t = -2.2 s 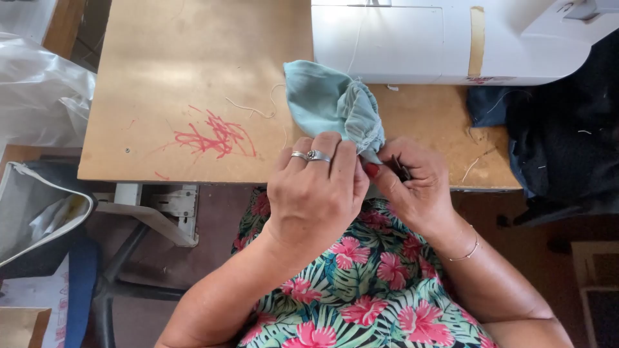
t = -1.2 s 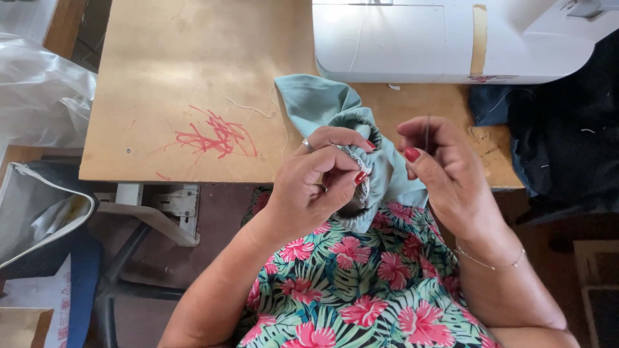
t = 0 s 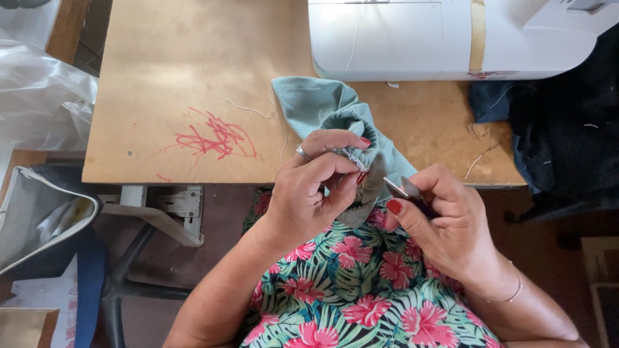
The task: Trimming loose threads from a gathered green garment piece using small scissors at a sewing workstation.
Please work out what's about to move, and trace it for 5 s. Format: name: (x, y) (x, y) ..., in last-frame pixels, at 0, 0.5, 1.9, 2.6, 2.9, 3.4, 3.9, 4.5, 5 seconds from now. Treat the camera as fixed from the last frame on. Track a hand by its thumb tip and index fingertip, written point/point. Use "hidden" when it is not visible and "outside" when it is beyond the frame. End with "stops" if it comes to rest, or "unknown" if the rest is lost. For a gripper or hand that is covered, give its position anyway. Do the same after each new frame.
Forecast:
small black thread snips: (410, 195) (386, 191) (382, 182) (397, 189) (409, 170) (407, 174) (406, 177) (387, 193) (387, 193)
right hand: (391, 203)/(404, 202) (383, 202)/(380, 182) (381, 188)/(385, 194) (374, 181)/(378, 170) (390, 169)/(385, 162) (385, 165)/(380, 163) (406, 185)/(390, 171) (385, 195)/(376, 197) (384, 195)/(378, 200)

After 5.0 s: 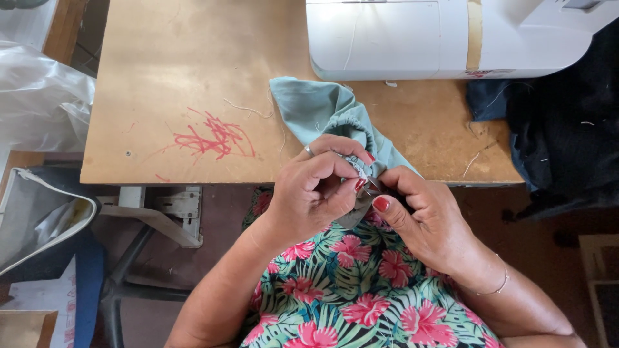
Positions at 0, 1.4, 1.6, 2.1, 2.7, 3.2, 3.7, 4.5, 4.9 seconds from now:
small black thread snips: (386, 191) (429, 181) (399, 197) (400, 175) (400, 170) (395, 197) (386, 198) stops
right hand: (384, 193)/(378, 198) (383, 191)/(405, 159) (378, 177)/(373, 169) (372, 157)/(373, 154) (372, 160)/(367, 163) (397, 207)/(383, 195) (382, 199)/(376, 195) stops

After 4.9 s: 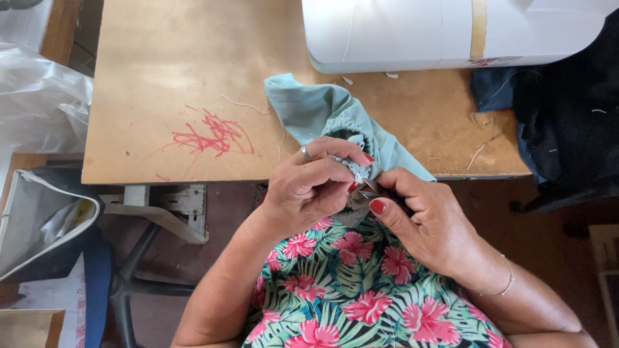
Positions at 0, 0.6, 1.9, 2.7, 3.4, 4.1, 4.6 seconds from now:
small black thread snips: (384, 192) (384, 193) (399, 187) (407, 171) (386, 199) (384, 194) (383, 195)
left hand: (352, 178)/(351, 187) (352, 181)/(351, 189) (363, 179)/(358, 175) (349, 171)/(353, 177) (355, 181)/(355, 183) stops
right hand: (380, 195)/(374, 195) (379, 196)/(375, 197) (380, 177)/(376, 165) (380, 161)/(374, 157) (378, 208)/(368, 195) (378, 197)/(376, 193) (378, 197)/(376, 195)

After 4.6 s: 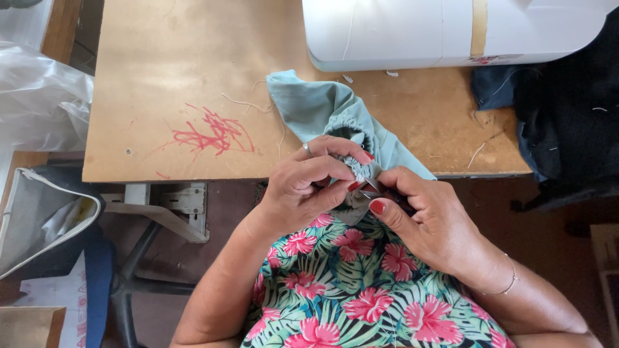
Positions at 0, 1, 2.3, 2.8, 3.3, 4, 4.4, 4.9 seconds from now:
light green gathered garment piece: (346, 120) (355, 132) (371, 152) (345, 151) (317, 122) (312, 125) (313, 122) (312, 120)
small black thread snips: (384, 193) (432, 181) (494, 160) (440, 141) (410, 154) (411, 160) (400, 174) (410, 162)
left hand: (355, 179)/(352, 185) (349, 171)/(347, 177) (317, 161)/(353, 91) (323, 120)/(348, 63) (371, 168)/(351, 166) (340, 159)/(336, 177) (356, 151)/(349, 161) (351, 168)/(354, 169)
right hand: (378, 196)/(376, 194) (392, 181)/(401, 159) (464, 134)/(459, 137) (416, 144)/(410, 142) (384, 158)/(383, 159) (392, 158)/(386, 157) (380, 166)/(377, 158) (378, 156)/(397, 142)

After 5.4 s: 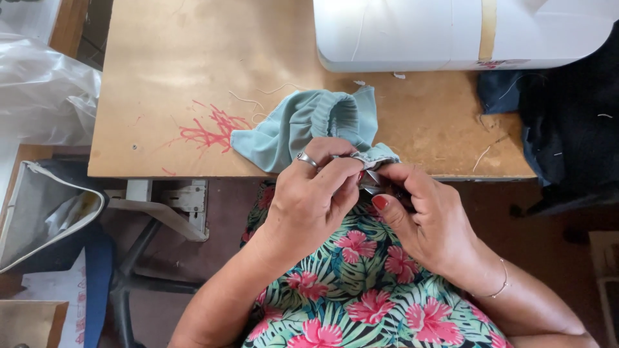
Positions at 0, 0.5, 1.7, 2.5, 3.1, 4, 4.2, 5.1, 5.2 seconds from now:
small black thread snips: (384, 188) (383, 185) (378, 180) (378, 182) (373, 188) (405, 174) (401, 178) (378, 190) (380, 189)
left hand: (351, 167)/(357, 167) (351, 167)/(358, 168) (353, 171)/(360, 173) (352, 173)/(361, 175) (348, 174)/(357, 175) (363, 177)/(358, 168) (359, 171)/(360, 169) (353, 174)/(362, 168) (354, 175)/(363, 169)
right hand: (382, 200)/(383, 173) (382, 197)/(382, 170) (391, 182)/(372, 190) (391, 185)/(370, 191) (385, 193)/(369, 194) (381, 159)/(382, 160) (379, 162)/(378, 163) (381, 203)/(377, 184) (381, 201)/(377, 187)

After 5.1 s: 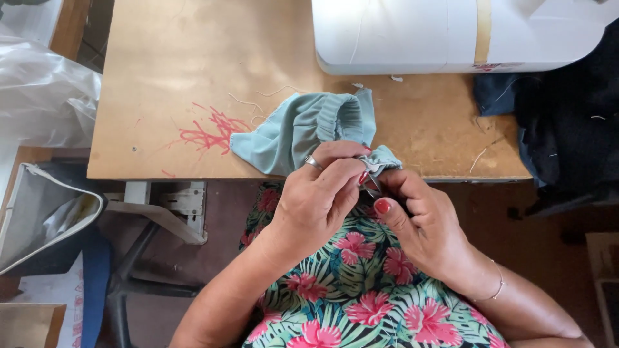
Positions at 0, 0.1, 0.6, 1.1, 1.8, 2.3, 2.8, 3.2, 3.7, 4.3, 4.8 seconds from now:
small black thread snips: (378, 190) (380, 189) (380, 187) (380, 185) (425, 195) (409, 167) (406, 173) (406, 174) (405, 177) (409, 143) (386, 186)
left hand: (353, 174)/(362, 168) (354, 175)/(363, 169) (354, 175)/(363, 169) (356, 177)/(363, 174) (360, 175)/(365, 177) (357, 175)/(360, 184) (354, 162)/(360, 162) (362, 172)/(362, 171) (361, 170)/(366, 171) (367, 178)/(364, 182) (362, 173)/(361, 175)
right hand: (381, 203)/(377, 185) (381, 201)/(377, 188) (382, 198)/(377, 187) (383, 193)/(381, 194) (394, 203)/(417, 188) (386, 153)/(387, 154) (379, 159)/(381, 160) (384, 160)/(384, 161) (384, 164)/(383, 162) (384, 148)/(395, 136) (386, 194)/(381, 185)

